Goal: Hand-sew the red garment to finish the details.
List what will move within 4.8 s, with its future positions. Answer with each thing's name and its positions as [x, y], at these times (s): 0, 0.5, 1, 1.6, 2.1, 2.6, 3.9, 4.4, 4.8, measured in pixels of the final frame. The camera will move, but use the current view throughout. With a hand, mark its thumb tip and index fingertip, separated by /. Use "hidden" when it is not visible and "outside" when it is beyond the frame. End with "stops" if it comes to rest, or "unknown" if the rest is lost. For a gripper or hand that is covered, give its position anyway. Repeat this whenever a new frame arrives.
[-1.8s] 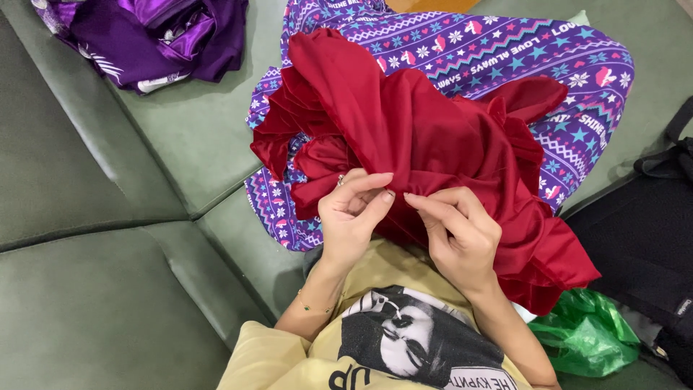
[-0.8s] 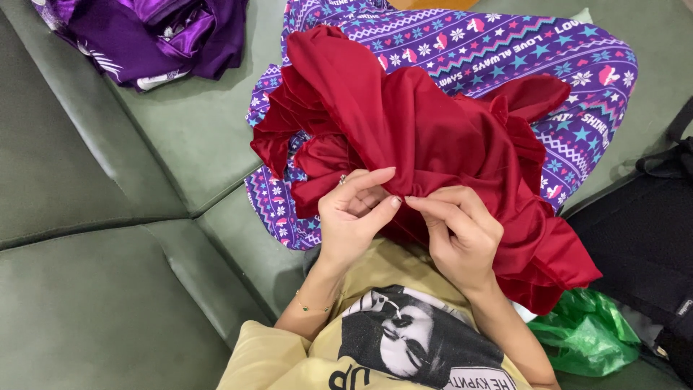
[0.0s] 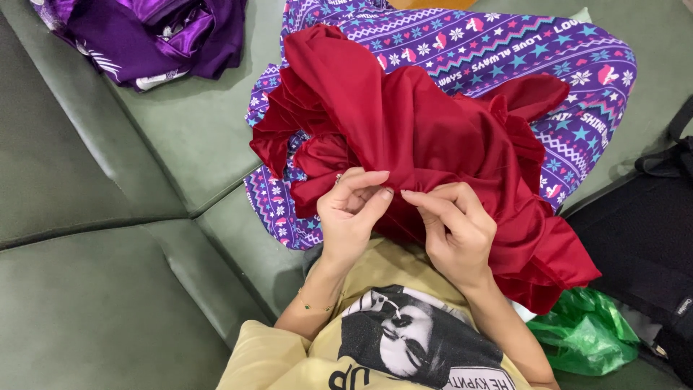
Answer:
red velvet garment: [417, 159] [416, 158] [416, 158] [419, 155] [423, 157] [421, 153] [427, 163] [434, 166] [427, 163]
sewing needle with red thread: [396, 192] [394, 193] [397, 196] [396, 182] [400, 186] [413, 181] hidden hidden hidden
left hand: [388, 192]/[383, 174] [391, 195]/[380, 175] [393, 198]/[382, 174] [396, 184]/[397, 162] [397, 186]/[402, 167] [406, 177]/[403, 153] [423, 177]/[414, 168] [414, 167]/[410, 161] [376, 147]/[383, 150]
right hand: [424, 194]/[408, 195] [420, 196]/[406, 197] [418, 192]/[405, 197] [413, 184]/[401, 184] [413, 186]/[404, 187] [428, 174]/[426, 173] outside unknown

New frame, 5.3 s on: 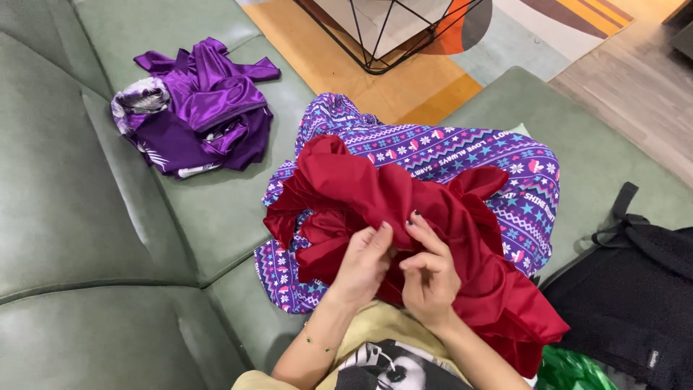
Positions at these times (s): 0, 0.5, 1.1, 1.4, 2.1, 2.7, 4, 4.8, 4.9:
red velvet garment: [403, 222] [410, 225] [426, 206] [407, 216] [401, 210] [410, 208] stops
sewing needle with red thread: hidden hidden hidden hidden hidden [467, 271] [453, 268] [446, 264] [446, 265]
left hand: [389, 226]/[395, 237] [403, 224]/[382, 245] [316, 60]/[329, 56] [284, 69]/[287, 61] [449, 250]/[465, 232] [451, 264]/[451, 241] [448, 268]/[448, 242] [439, 262]/[436, 235] [439, 261]/[435, 235]
right hand: [413, 265]/[409, 267] [444, 259]/[442, 260] [587, 316]/[588, 312] [535, 288]/[529, 295] [534, 312]/[532, 319] [481, 273]/[478, 270] [464, 269]/[462, 266] [459, 273]/[457, 265] [459, 273]/[456, 266]

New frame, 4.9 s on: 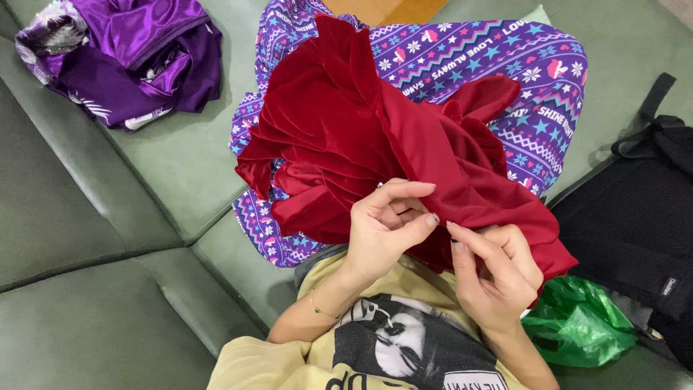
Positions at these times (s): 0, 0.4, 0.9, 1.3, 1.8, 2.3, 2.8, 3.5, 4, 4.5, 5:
sewing needle with red thread: [444, 223] [441, 224] [441, 227] [441, 230] [440, 231] [441, 233] [435, 223] [431, 225] [432, 227] [433, 223] [426, 222]
left hand: [436, 220]/[431, 189] [435, 222]/[430, 199] [435, 225]/[431, 198] [436, 230]/[436, 195] [434, 229]/[432, 200] [438, 233]/[437, 197] [426, 216]/[422, 196] [425, 222]/[422, 191] [427, 226]/[425, 194] [426, 223]/[421, 192] [414, 217]/[407, 195]
right hand: [460, 232]/[457, 224] [455, 231]/[453, 226] [455, 234]/[453, 228] [459, 232]/[452, 230] [447, 234]/[452, 230] [452, 229]/[453, 233] [448, 230]/[448, 225] [448, 227]/[445, 225] [445, 219]/[439, 227] [444, 223]/[441, 224] [443, 223]/[435, 223]

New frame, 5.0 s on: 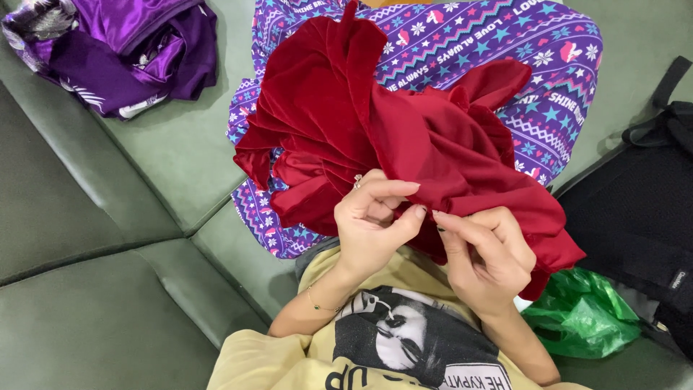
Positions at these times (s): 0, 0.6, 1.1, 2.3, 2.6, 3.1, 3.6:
sewing needle with red thread: [430, 212] [429, 214] [432, 217] [427, 210] [427, 212] [427, 207] [423, 199]
left hand: [417, 207]/[410, 185] [423, 214]/[417, 184] [426, 218]/[423, 183] [417, 206]/[412, 179] [417, 212]/[413, 183] [421, 208]/[422, 180] [411, 197]/[418, 176]
right hand: [447, 214]/[439, 214] [442, 211]/[438, 217] [439, 206]/[436, 217] [436, 205]/[435, 212] [435, 206]/[434, 214] [433, 197]/[429, 206] [437, 191]/[430, 201]

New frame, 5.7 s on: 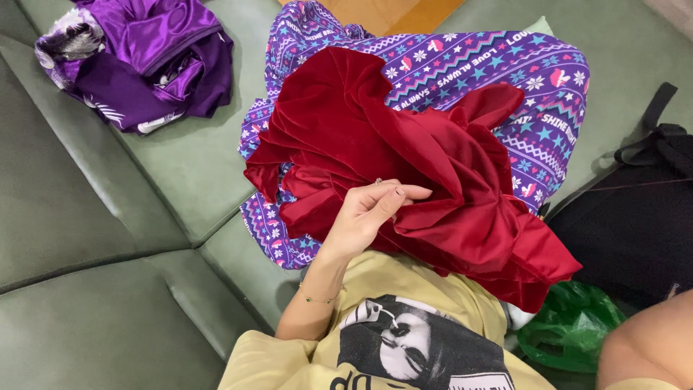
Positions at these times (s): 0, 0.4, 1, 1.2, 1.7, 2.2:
sewing needle with red thread: hidden hidden hidden [458, 233] [426, 216] [423, 222]
left hand: [402, 190]/[424, 190] [427, 215]/[428, 204] [410, 202]/[392, 183] [405, 195]/[370, 187] [412, 218]/[406, 195] [415, 220]/[405, 192]

